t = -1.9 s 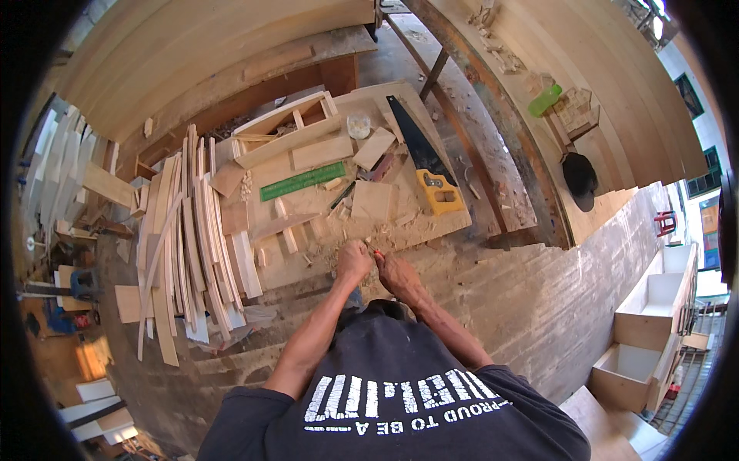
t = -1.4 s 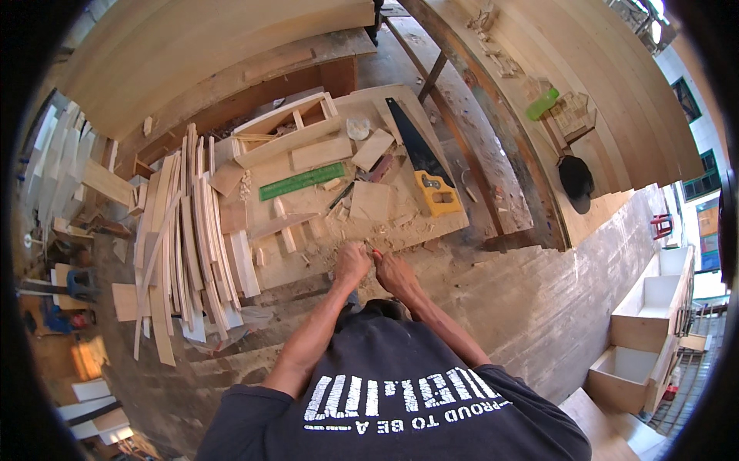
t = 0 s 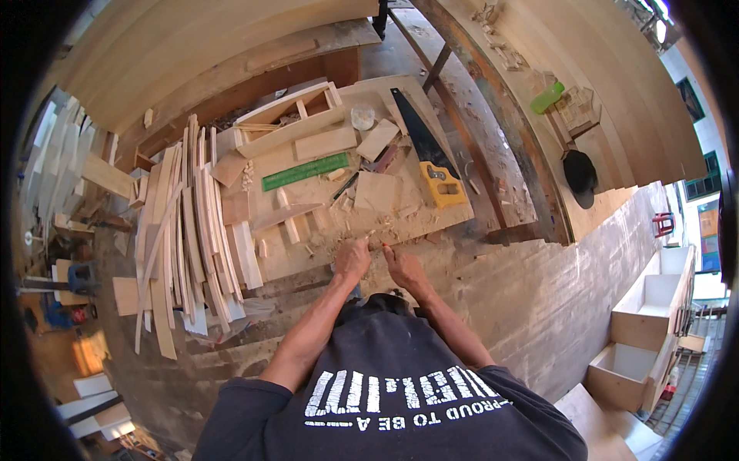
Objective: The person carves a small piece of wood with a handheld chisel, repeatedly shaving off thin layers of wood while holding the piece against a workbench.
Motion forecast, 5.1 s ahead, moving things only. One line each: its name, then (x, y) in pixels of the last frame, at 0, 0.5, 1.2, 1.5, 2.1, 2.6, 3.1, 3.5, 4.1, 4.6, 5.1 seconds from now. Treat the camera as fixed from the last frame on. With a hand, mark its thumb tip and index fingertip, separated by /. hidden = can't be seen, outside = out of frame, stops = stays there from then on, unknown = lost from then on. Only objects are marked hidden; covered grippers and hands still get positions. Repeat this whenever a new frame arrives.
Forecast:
red-handled carving knife: (385, 247) (375, 239) (390, 247) (402, 225) (389, 241) (375, 249) (372, 246) (379, 242) (382, 248) stops
left hand: (366, 244)/(365, 242) (368, 248)/(365, 243) (369, 238)/(366, 240) (365, 228)/(370, 229) (367, 232)/(368, 236) (366, 244)/(361, 247) (368, 243)/(362, 245) (371, 243)/(365, 245) (367, 249)/(363, 247) stops
right hand: (386, 249)/(393, 258) (377, 241)/(388, 251) (394, 245)/(396, 259) (400, 229)/(394, 241) (389, 242)/(392, 243) (378, 252)/(386, 255) (374, 249)/(383, 252) (377, 240)/(382, 243) (384, 248)/(392, 252) (383, 243)/(391, 248) (383, 247)/(391, 254)

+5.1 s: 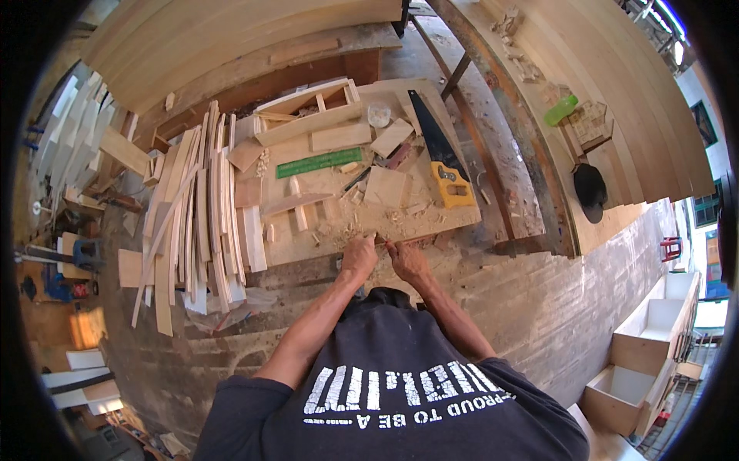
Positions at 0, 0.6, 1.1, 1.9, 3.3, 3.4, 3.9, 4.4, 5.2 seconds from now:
left hand: (370, 245)/(370, 242) (369, 240)/(367, 239) (369, 242)/(368, 239) (368, 244)/(369, 241) (368, 239)/(368, 238) (369, 237)/(367, 237) (373, 232)/(374, 234) (377, 236)/(379, 237) (380, 225)/(384, 229)

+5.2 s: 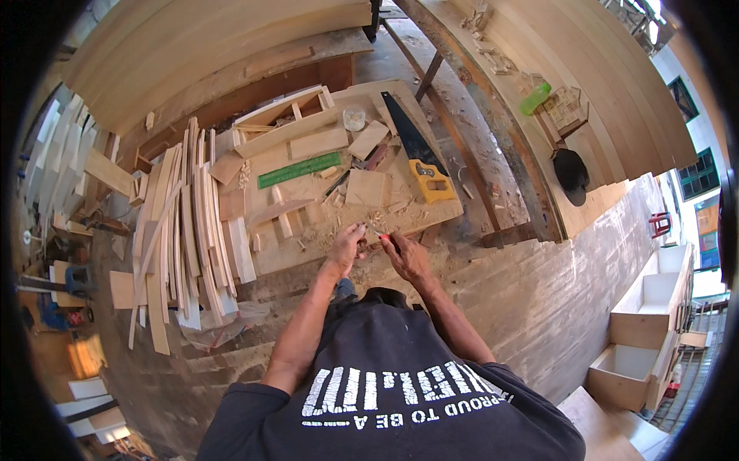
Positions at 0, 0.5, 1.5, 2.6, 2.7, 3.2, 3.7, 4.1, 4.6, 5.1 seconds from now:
small wood piece: (361, 232) (363, 231) (358, 247) (357, 248) (357, 249) (357, 246) (367, 228) (372, 223) (361, 220) (372, 245)
red-handled carving knife: (383, 239) (382, 242) (374, 253) (379, 247) (374, 254) (387, 235) (398, 212) (402, 207) (403, 218) (392, 242)
left hand: (364, 225)/(368, 229) (366, 225)/(370, 231) (359, 246)/(353, 252) (354, 256)/(353, 258) (356, 254)/(355, 256) (359, 242)/(368, 253) (376, 232)/(376, 224) (372, 231)/(378, 216) (363, 224)/(367, 217) (372, 250)/(373, 252)
right hand: (385, 241)/(392, 241) (386, 242)/(392, 246) (377, 256)/(384, 258) (379, 246)/(380, 246) (376, 252)/(378, 252) (385, 240)/(383, 253) (382, 216)/(381, 221) (386, 212)/(387, 217) (391, 223)/(392, 226) (378, 247)/(380, 252)

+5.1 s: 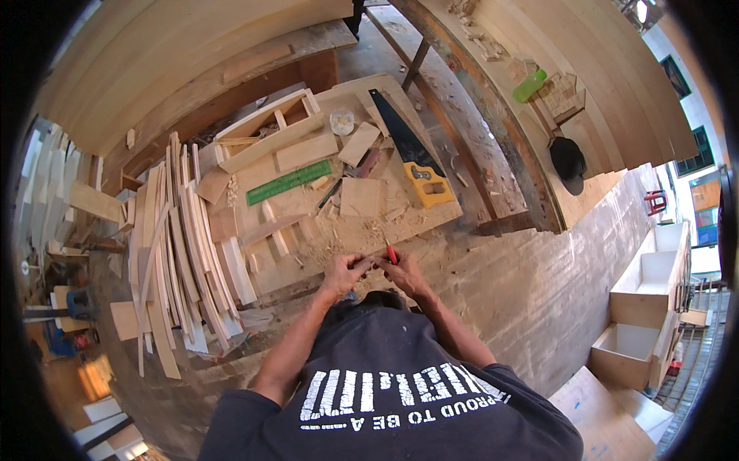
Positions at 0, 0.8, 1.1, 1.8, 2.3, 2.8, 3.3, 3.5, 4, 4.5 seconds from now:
small wood piece: (371, 256) (326, 254) (309, 248) (327, 237) (344, 241) (350, 243) stops
red-handled carving knife: (390, 252) (395, 182) (386, 188) (356, 223) (390, 264) (371, 254) stops
left hand: (370, 262)/(372, 262) (332, 259)/(327, 244) (319, 254)/(315, 243) (321, 233)/(325, 225) (342, 239)/(340, 237) (351, 239)/(350, 234) (354, 244)/(353, 236) (352, 249)/(353, 238) stops
right hand: (376, 258)/(379, 262) (393, 192)/(398, 173) (378, 196)/(385, 181) (361, 228)/(359, 221) (395, 269)/(393, 263) (373, 258)/(374, 262) stops

